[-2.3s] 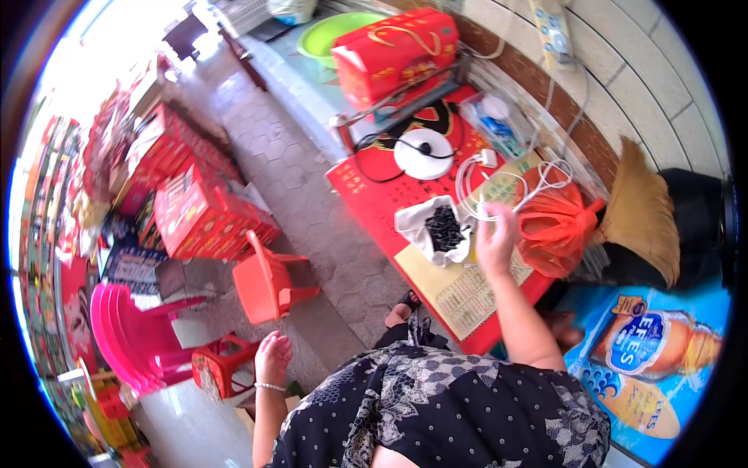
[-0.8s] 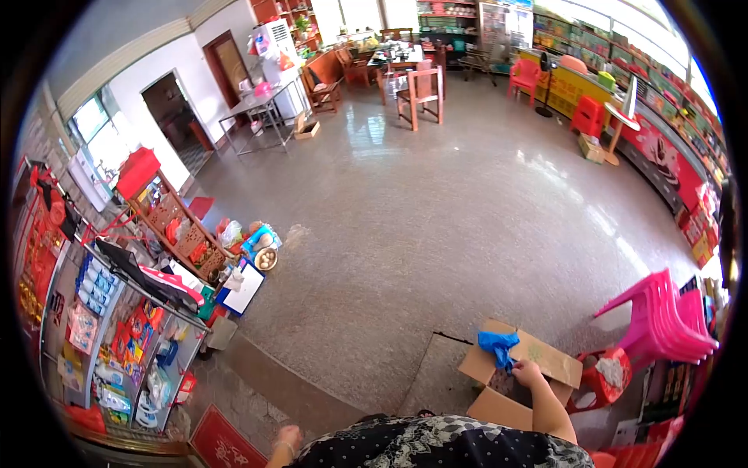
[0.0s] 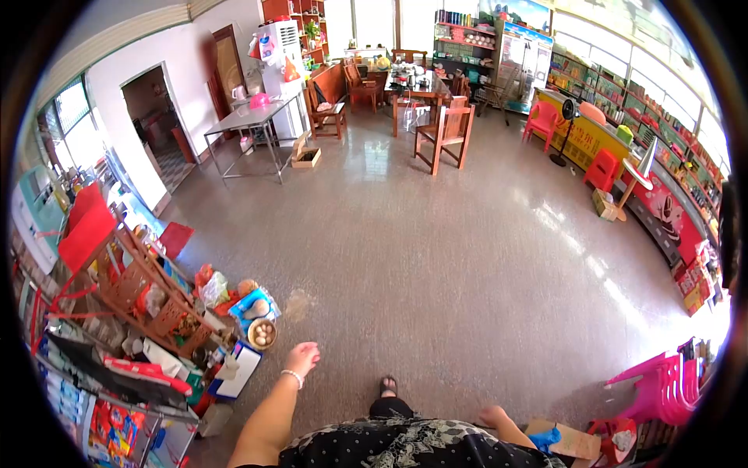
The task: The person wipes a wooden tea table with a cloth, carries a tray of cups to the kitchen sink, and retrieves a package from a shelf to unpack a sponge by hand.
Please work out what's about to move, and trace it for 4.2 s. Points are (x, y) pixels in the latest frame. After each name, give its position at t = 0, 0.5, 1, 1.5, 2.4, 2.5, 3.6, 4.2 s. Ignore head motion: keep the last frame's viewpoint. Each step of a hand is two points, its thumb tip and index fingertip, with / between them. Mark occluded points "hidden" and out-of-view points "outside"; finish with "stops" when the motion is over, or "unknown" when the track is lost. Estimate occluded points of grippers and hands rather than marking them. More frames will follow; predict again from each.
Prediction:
black action camera with head strap: hidden hidden hidden (404, 94) (404, 94) (404, 94) (402, 96) (413, 78)
left hand: (315, 349)/(316, 347) (284, 303)/(281, 306) (313, 196)/(313, 196) (342, 155)/(341, 159) (365, 99)/(365, 100) (368, 103)/(367, 105) (392, 82)/(393, 83) (410, 69)/(412, 70)
right hand: (478, 419)/(479, 417) (452, 269)/(453, 273) (424, 213)/(425, 217) (442, 182)/(443, 185) (425, 136)/(426, 138) (428, 130)/(429, 132) (401, 88)/(406, 87) (414, 68)/(413, 71)

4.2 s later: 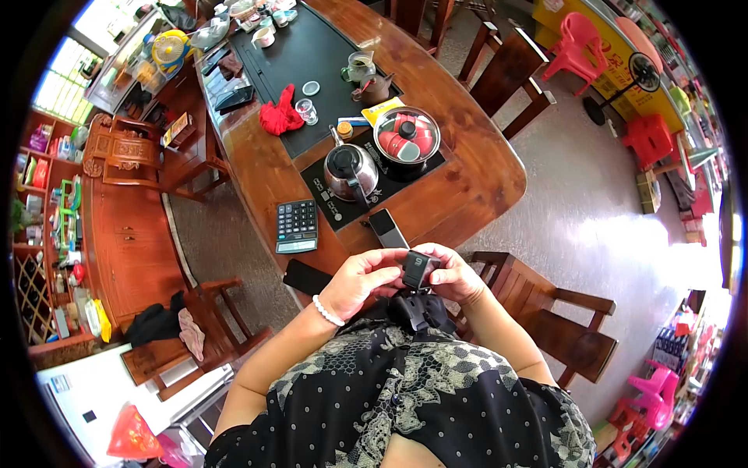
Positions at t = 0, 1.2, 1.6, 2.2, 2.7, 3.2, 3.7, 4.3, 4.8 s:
black action camera with head strap: (417, 269) (397, 290) (367, 304) (361, 300) (370, 308) (413, 343) (394, 351) (303, 382) (294, 352)
left hand: (394, 268)/(405, 254) (371, 316)/(376, 304) (334, 332)/(341, 319) (325, 332)/(333, 317) (339, 345)/(342, 314) (395, 405)/(387, 365) (378, 398)/(369, 353) (280, 405)/(300, 378) (265, 367)/(279, 356)
right hand: (434, 276)/(412, 250) (396, 318)/(381, 294) (351, 334)/(341, 312) (344, 336)/(336, 311) (365, 352)/(345, 320) (418, 376)/(396, 343) (411, 376)/(361, 349) (325, 307)/(320, 295) (300, 229)/(299, 223)

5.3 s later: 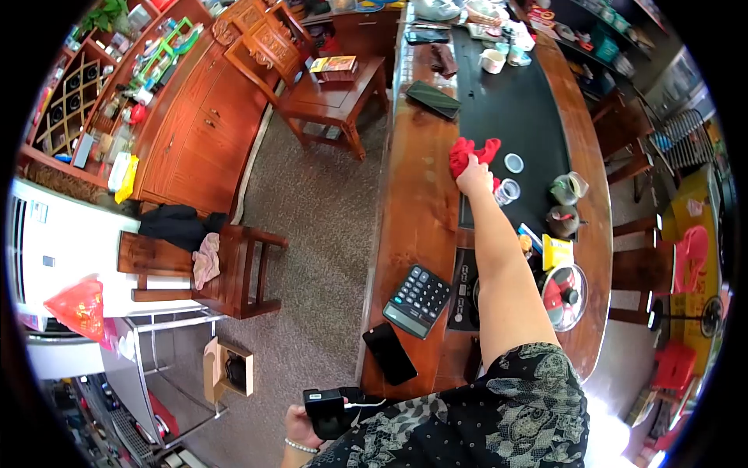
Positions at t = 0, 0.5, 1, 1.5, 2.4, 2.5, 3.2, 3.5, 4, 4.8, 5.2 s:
black action camera with head strap: (325, 408) (325, 408) (339, 422) (385, 454) (540, 365) (540, 361) (539, 357) (540, 355) (536, 370) (508, 419) (492, 440)
red cloth: (470, 156) (446, 162) (438, 246) (545, 364) (602, 217) (603, 193) (587, 189) (586, 249) (564, 373) (551, 340) (561, 369)
left hand: (300, 409)/(333, 395) (303, 413)/(333, 397) (315, 424)/(347, 413) (367, 452)/(396, 444) (540, 378)/(536, 368) (546, 372)/(536, 364) (546, 361)/(534, 358) (546, 361)/(536, 359) (540, 376)/(533, 370) (509, 429)/(507, 417) (491, 449)/(491, 436)
right hand: (468, 168)/(474, 156) (424, 162)/(430, 146) (451, 244)/(438, 228) (541, 365)/(552, 352) (598, 223)/(609, 213) (600, 198)/(611, 191) (584, 198)/(587, 182) (581, 263)/(587, 244) (566, 382)/(564, 372) (540, 357)/(552, 342) (558, 381)/(565, 371)

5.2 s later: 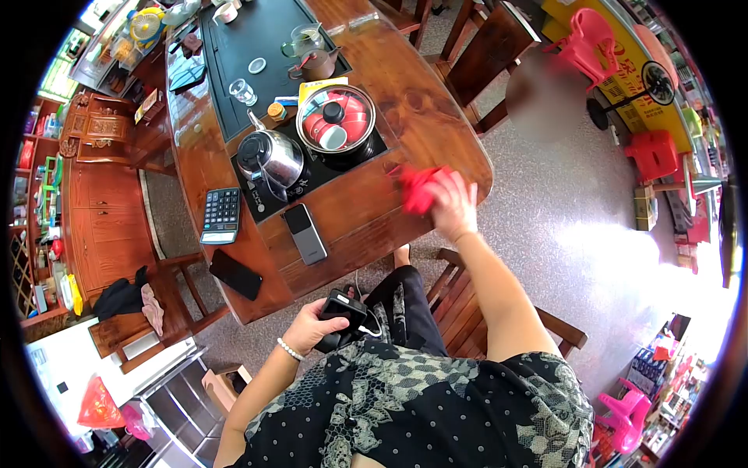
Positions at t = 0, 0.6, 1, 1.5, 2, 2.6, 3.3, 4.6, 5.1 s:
black action camera with head strap: (344, 310) (383, 268) (417, 188) (410, 167) (407, 157) stops
red cloth: (423, 190) (386, 186) (409, 74) (435, 165) (500, 171) (331, 185) (311, 239) (323, 220) (282, 221)
gray and black power bank: (305, 234) (305, 234) (305, 234) (305, 234) (305, 234) (298, 241) (260, 316) (253, 296) (235, 313)
left hand: (349, 322)/(348, 306) (385, 286)/(387, 265) (423, 197)/(419, 190) (415, 170)/(410, 165) (414, 170)/(391, 156) (305, 249)/(269, 225) (255, 327)/(244, 294) (234, 301)/(259, 287) (217, 315)/(240, 305)
right hand: (435, 206)/(428, 189) (387, 209)/(391, 179) (403, 87)/(412, 68) (446, 188)/(432, 168) (504, 176)/(501, 164) (338, 190)/(346, 168) (321, 252)/(318, 231) (328, 247)/(315, 224) (285, 241)/(278, 220)

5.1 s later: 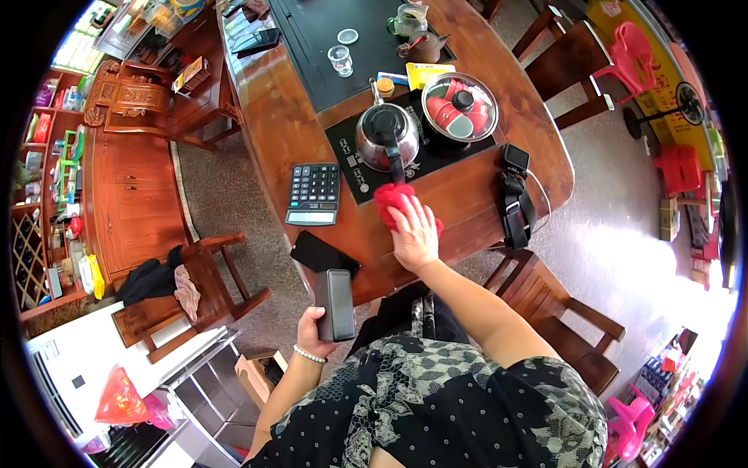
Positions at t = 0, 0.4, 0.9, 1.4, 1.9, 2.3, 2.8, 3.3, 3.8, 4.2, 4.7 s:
red cloth: (397, 205) (390, 258) (428, 246) (389, 256) (393, 262) (375, 199) (346, 248) (347, 249) (333, 185) (306, 79) (285, 58)
gray and black power bank: (335, 304) (323, 298) (394, 255) (450, 205) (445, 214) stops
black smartphone: (324, 255) (324, 255) (324, 255) (324, 255) (329, 259) (323, 271) (278, 224) (288, 219) (189, 171) (177, 117) (169, 98)
black desk calculator: (313, 194) (313, 194) (313, 194) (313, 194) (313, 194) (313, 194) (313, 194) (316, 193) (220, 137) (210, 85) (200, 69)
left hand: (319, 308)/(342, 296) (313, 305)/(330, 293) (399, 263)/(394, 235) (453, 223)/(434, 189) (325, 278)/(332, 244) (314, 281)/(307, 264) (277, 223)/(298, 234) (295, 215)/(304, 229) (200, 159)/(211, 170) (187, 103)/(196, 114) (180, 82)/(185, 93)
right hand: (398, 226)/(394, 203) (404, 278)/(391, 267) (418, 267)/(414, 252) (402, 291)/(395, 273) (401, 287)/(388, 270) (365, 225)/(369, 200) (330, 271)/(338, 249) (331, 271)/(340, 249) (303, 180)/(331, 176) (287, 84)/(307, 73) (299, 49)/(293, 46)

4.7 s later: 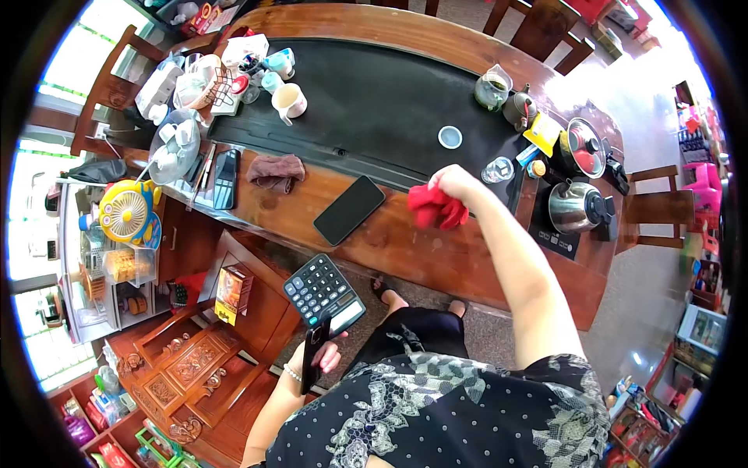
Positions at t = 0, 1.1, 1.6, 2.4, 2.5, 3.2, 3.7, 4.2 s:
red cloth: (436, 206) (588, 292) (541, 217) (610, 280) (617, 280) (606, 289) (606, 267) (602, 301)
black smartphone: (313, 356) (373, 317) (417, 318) (523, 300) (524, 301) (533, 302) (575, 297) (573, 293)
black desk calculator: (324, 296) (409, 262) (447, 264) (539, 266) (540, 268) (550, 271) (589, 279) (586, 275)
left hand: (319, 332)/(346, 337) (382, 292)/(406, 313) (425, 296)/(444, 313) (531, 286)/(526, 306) (532, 288)/(526, 307) (538, 291)/(536, 312) (578, 294)/(572, 311) (578, 286)/(569, 305)
right hand: (441, 186)/(429, 187) (571, 301)/(581, 289) (526, 233)/(533, 217) (597, 293)/(604, 282) (597, 286)/(605, 273) (589, 291)/(598, 278) (600, 278)/(605, 264) (592, 309)/(607, 299)

